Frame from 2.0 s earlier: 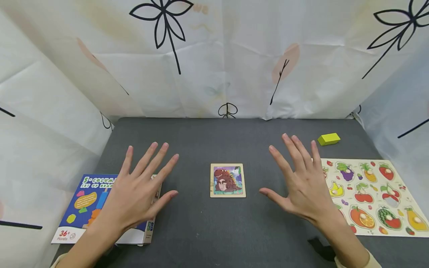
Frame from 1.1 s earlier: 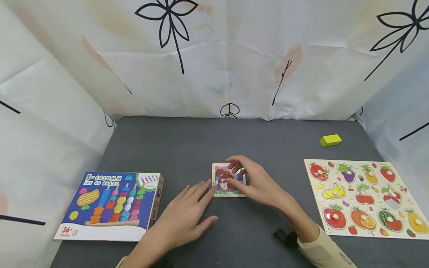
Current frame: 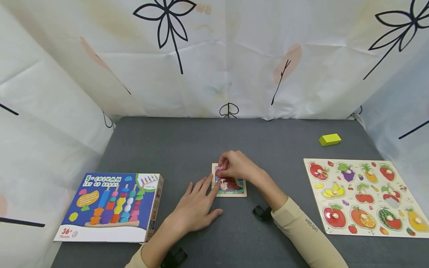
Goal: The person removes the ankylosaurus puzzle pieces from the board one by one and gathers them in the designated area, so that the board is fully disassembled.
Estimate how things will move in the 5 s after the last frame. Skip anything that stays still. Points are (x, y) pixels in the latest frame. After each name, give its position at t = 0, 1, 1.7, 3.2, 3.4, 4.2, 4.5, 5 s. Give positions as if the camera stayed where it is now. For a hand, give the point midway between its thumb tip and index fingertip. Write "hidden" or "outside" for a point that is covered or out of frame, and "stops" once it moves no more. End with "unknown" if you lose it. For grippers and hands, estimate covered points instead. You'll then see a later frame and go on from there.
pink and brown corner puzzle piece: (219, 170) (219, 170) (229, 166) (250, 159) stops
right hand: (218, 172) (217, 171) (229, 166) (251, 158) (252, 158) (248, 162) (242, 165) (228, 171)

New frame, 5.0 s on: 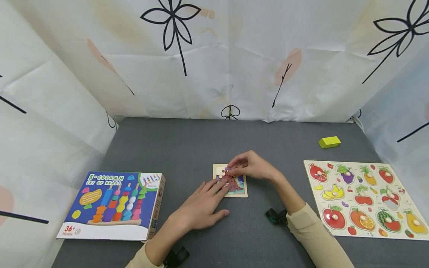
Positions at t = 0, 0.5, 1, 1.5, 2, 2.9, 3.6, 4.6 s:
purple and brown edge puzzle piece: (229, 170) (229, 170) (229, 169) (229, 169) (232, 169) (260, 161) (264, 160) (264, 161)
right hand: (229, 172) (224, 173) (224, 174) (225, 171) (230, 170) (261, 162) (265, 159) (265, 157)

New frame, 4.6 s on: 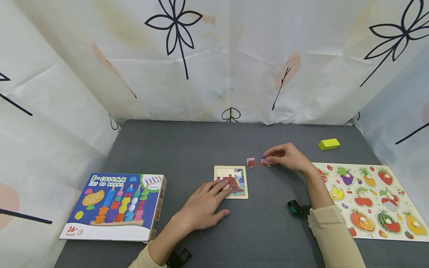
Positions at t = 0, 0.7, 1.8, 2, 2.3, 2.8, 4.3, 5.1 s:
purple and white corner puzzle piece: (239, 173) (239, 173) (237, 174) (237, 174) (238, 174) (239, 170) (267, 158) (280, 161)
right hand: (266, 159) (256, 164) (235, 176) (235, 177) (236, 177) (236, 172) (267, 159) (280, 161)

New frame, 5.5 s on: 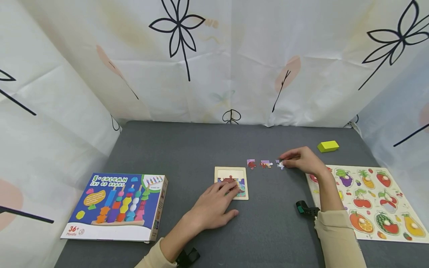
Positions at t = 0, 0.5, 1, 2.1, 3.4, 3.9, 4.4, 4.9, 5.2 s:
blue and brown dinosaur face puzzle piece: hidden hidden (221, 181) (222, 180) (231, 179) (251, 175) (254, 178) stops
left hand: (238, 201) (238, 202) (238, 203) (237, 213) stops
right hand: (282, 161) (277, 162) (257, 166) (221, 180) (230, 176) (250, 174) (254, 176) (252, 175) (250, 176)

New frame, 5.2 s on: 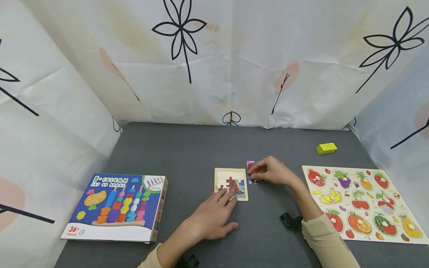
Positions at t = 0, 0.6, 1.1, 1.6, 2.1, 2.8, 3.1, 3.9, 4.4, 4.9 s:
reddish brown dinosaur body puzzle piece: (232, 183) (232, 183) (232, 183) (233, 182) (237, 181) (259, 182) (269, 181) stops
right hand: (250, 177) (236, 180) (230, 181) (230, 182) (237, 180) (260, 180) (269, 178) (270, 176) (262, 177) (248, 179)

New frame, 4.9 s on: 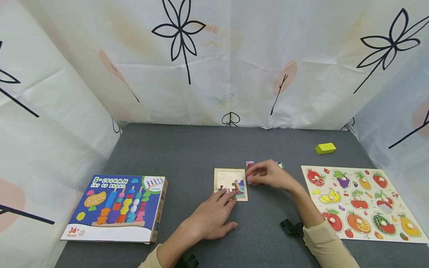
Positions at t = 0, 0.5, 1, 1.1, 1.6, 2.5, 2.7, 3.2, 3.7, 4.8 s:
blue and purple edge puzzle piece: (240, 184) (239, 184) (238, 184) (238, 183) (240, 183) (269, 182) (275, 181) (283, 180) (285, 182) hidden
right hand: (247, 179) (237, 183) (237, 184) (237, 184) (239, 184) (270, 182) (277, 180) (285, 179) (285, 179) (266, 181)

